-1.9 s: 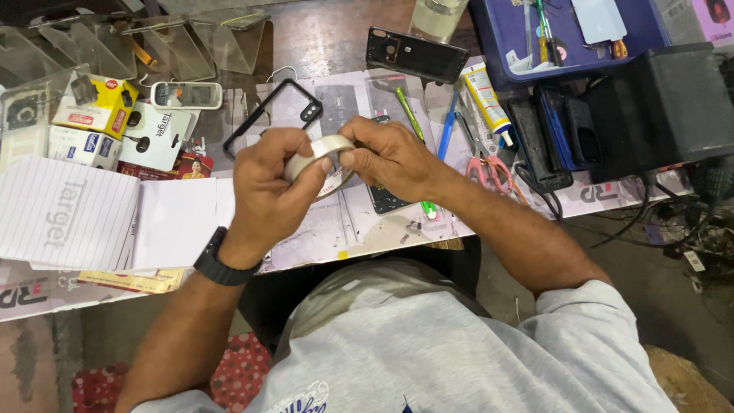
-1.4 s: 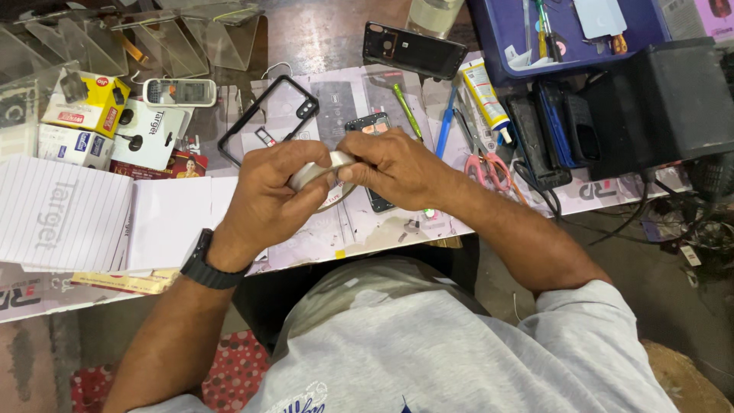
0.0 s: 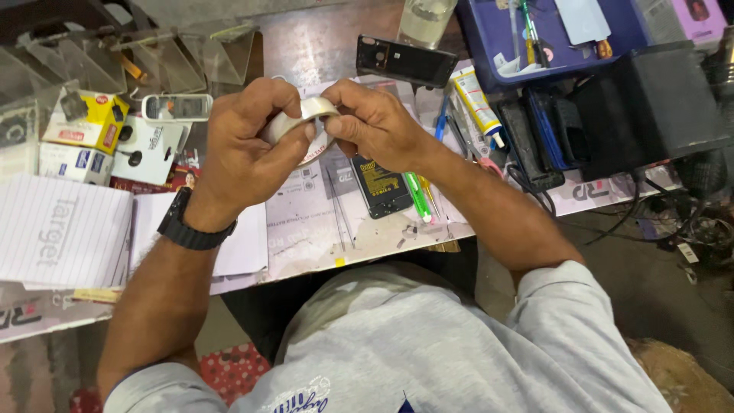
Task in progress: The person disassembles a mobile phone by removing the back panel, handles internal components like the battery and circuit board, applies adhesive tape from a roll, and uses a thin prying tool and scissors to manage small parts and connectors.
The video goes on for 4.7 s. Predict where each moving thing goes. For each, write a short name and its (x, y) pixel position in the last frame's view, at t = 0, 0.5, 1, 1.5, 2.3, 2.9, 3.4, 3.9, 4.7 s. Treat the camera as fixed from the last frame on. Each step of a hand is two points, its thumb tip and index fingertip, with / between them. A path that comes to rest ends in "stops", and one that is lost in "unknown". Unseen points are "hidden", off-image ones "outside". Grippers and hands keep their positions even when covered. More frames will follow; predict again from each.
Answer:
roll of clear adhesive tape: (302, 126) (309, 148) (313, 155) (315, 162) (315, 181) (317, 181) (319, 181) (325, 178) (326, 178)
left hand: (310, 129)/(296, 120) (322, 153)/(311, 142) (324, 165)/(320, 152) (324, 176)/(313, 161) (320, 179)/(305, 179) (319, 179)/(308, 170) (321, 177)/(303, 174) (323, 181)/(292, 181) (331, 187)/(295, 188)
right hand: (329, 126)/(324, 124) (332, 149)/(329, 142) (334, 159)/(335, 148) (333, 169)/(331, 153) (337, 179)/(327, 163) (337, 175)/(328, 158) (338, 175)/(326, 160) (345, 174)/(353, 166) (348, 182)/(354, 169)

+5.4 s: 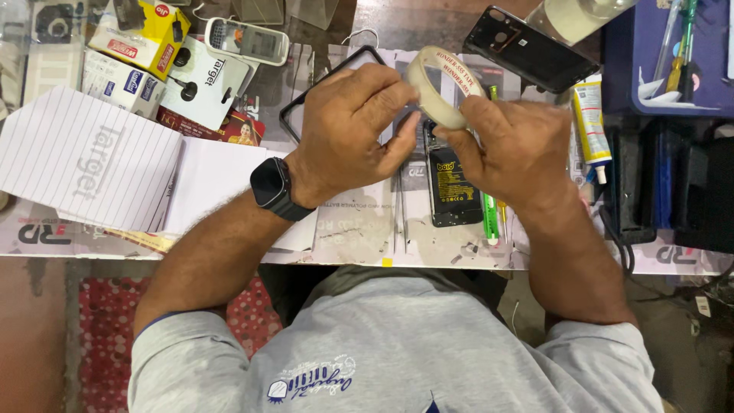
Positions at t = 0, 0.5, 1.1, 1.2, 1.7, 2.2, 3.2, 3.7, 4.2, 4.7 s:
roll of clear adhesive tape: (446, 88) (444, 92) (436, 97) (433, 92) (421, 79) (418, 73) (407, 79) (422, 66) (426, 58) (439, 64)
pink-handled scissors: (583, 186) (583, 186) (583, 186) (583, 186) (583, 186) (553, 172) outside (558, 143) (456, 136) (420, 190)
left hand: (417, 116)/(413, 89) (414, 107)/(406, 98) (401, 86)/(400, 96) (399, 74)/(405, 92) (387, 48)/(401, 61) (380, 48)/(400, 61) (370, 66)/(377, 75) (380, 55)/(385, 62) (382, 52)/(402, 48) (387, 61)/(396, 74)
right hand: (433, 126)/(467, 108) (432, 126)/(461, 113) (442, 125)/(468, 114) (463, 128)/(487, 120) (585, 179)/(586, 167) (535, 203)/(552, 199) outside/(727, 202) (582, 222)/(552, 217) (467, 201)/(449, 174) (437, 232)/(423, 198)

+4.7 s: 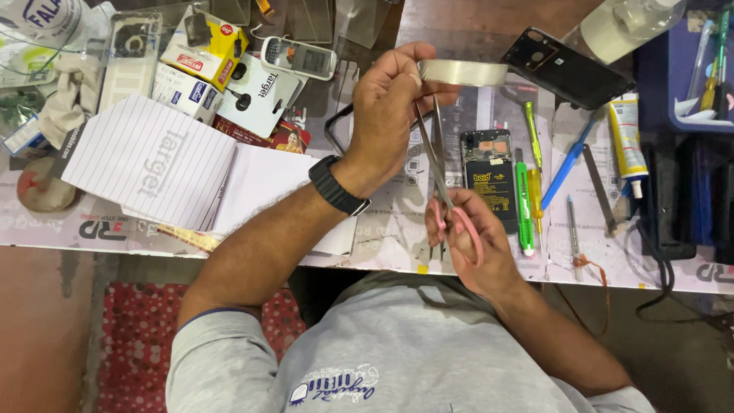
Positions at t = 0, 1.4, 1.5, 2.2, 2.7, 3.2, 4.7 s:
roll of clear adhesive tape: (462, 72) (475, 172) (477, 167) (460, 133) (455, 132) (464, 142) (292, 182)
pink-handled scissors: (443, 189) (508, 161) (536, 175) (454, 240) (456, 241) (457, 222) (563, 191)
left hand: (413, 70)/(421, 82) (440, 169)/(446, 173) (438, 165)/(446, 167) (421, 145)/(433, 150) (417, 151)/(426, 155) (429, 157)/(433, 168) (251, 169)/(258, 174)
right hand: (459, 232)/(445, 201) (502, 183)/(535, 161) (515, 190)/(551, 165) (462, 279)/(449, 255) (464, 279)/(450, 252) (460, 251)/(450, 231) (555, 208)/(573, 207)

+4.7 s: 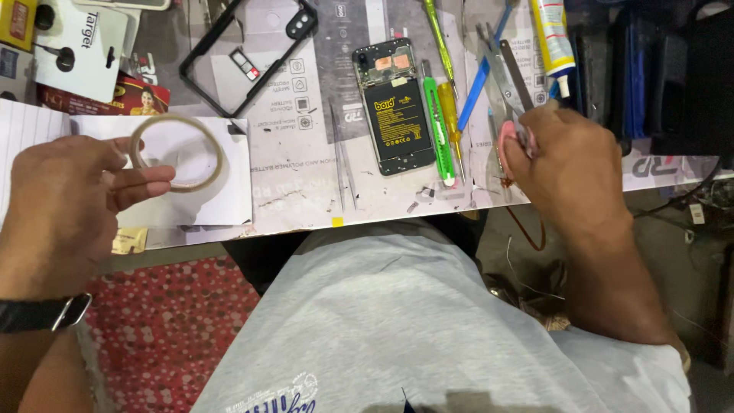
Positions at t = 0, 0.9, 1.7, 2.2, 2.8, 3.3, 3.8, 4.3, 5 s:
roll of clear adhesive tape: (177, 153) (169, 166) stops
pink-handled scissors: (509, 109) (518, 123) stops
black phone back panel: outside outside outside outside outside outside outside outside (382, 55)
left hand: (104, 148)/(123, 151) (358, 149)/(351, 144) (371, 152)/(370, 137) (370, 143)/(372, 125) outside outside outside outside (253, 80)/(279, 78)
right hand: (503, 131)/(524, 127) (385, 154)/(388, 147) (387, 155)/(388, 157) (389, 158)/(393, 154) (473, 117)/(477, 87) (540, 102)/(544, 66) (546, 97)/(550, 60) (543, 67)/(577, 17) (425, 45)/outside

